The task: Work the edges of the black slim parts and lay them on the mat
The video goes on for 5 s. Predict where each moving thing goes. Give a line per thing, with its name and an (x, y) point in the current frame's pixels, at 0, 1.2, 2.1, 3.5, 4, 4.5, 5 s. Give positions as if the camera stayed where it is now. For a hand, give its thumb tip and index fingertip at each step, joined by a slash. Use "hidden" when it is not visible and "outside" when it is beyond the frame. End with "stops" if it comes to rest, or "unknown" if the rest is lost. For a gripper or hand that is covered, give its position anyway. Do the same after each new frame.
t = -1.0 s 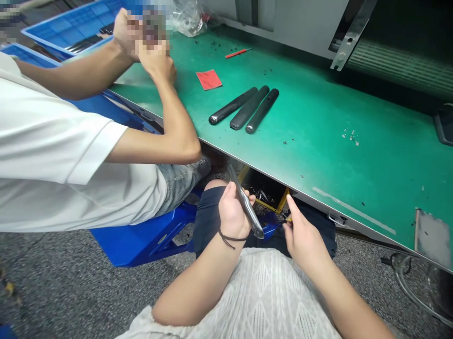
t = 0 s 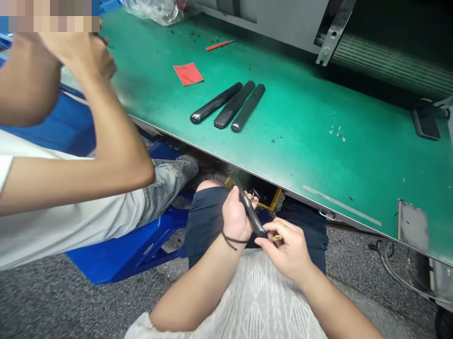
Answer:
black slim plastic part: (250, 211) (270, 245) (265, 256) (266, 270) (264, 259) (264, 251) (249, 230)
yellow-handled trimming knife: (277, 239) (308, 238) hidden (328, 221) (311, 239) (305, 246) (294, 254)
left hand: (238, 185)/(243, 190) (275, 228)/(271, 243) (277, 227)/(277, 243) (277, 216)/(275, 241) (269, 205)/(272, 226) (259, 200)/(267, 221) (243, 182)/(254, 199)
right hand: (260, 237)/(263, 233) (263, 273)/(284, 261) (289, 236)/(296, 225) (280, 237)/(294, 225) (264, 267)/(279, 241) (262, 260)/(274, 252) (243, 292)/(266, 269)

